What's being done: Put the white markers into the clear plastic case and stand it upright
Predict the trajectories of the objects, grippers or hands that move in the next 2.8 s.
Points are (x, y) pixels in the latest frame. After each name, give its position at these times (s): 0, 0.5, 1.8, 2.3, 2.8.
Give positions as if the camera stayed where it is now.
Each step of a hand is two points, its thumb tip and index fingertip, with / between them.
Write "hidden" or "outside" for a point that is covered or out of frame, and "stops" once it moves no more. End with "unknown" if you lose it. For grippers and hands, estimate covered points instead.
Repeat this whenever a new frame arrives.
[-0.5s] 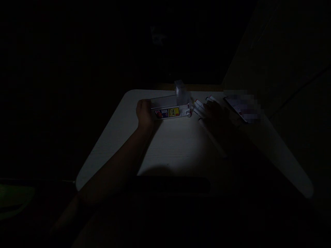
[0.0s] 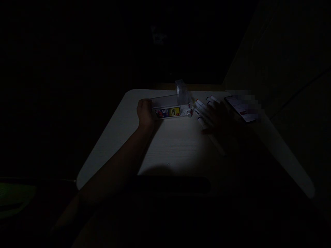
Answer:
bunch of white markers: (209, 115) (209, 112) (206, 110) (207, 108) (212, 106)
right hand: (201, 131)/(207, 105) (204, 124)/(209, 105) (202, 117)/(196, 113) (203, 115)/(199, 108) (194, 113)/(189, 107)

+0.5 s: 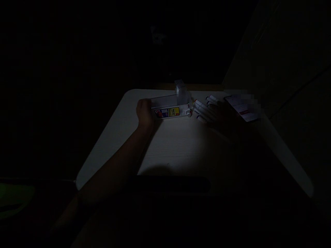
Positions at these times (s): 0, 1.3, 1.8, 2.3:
bunch of white markers: (208, 112) (206, 110) (206, 108) (211, 106)
right hand: (204, 124)/(209, 105) (201, 117)/(195, 113) (203, 115)/(198, 108) (194, 112)/(188, 107)

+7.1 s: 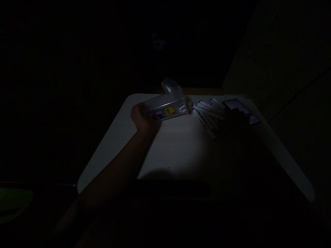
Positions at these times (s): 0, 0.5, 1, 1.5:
right hand: (218, 119)/(224, 113) (196, 124)/(202, 107) (192, 119)/(191, 110) (201, 113)/(194, 110)

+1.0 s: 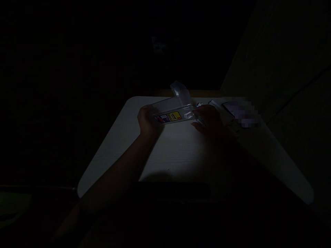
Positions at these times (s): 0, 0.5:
right hand: (192, 122)/(191, 112) (201, 115)/(194, 113)

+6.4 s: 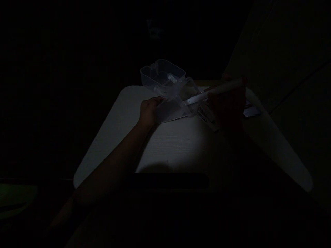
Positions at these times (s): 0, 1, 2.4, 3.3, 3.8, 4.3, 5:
white marker with pink ends: (214, 92) (192, 101) (184, 103) stops
white marker with dark blue ends: hidden hidden hidden (215, 100) (211, 98) (206, 96) (192, 103)
right hand: (206, 95)/(220, 79) (202, 99)/(200, 91) (201, 116)/(198, 110) (224, 92)/(244, 65) unknown

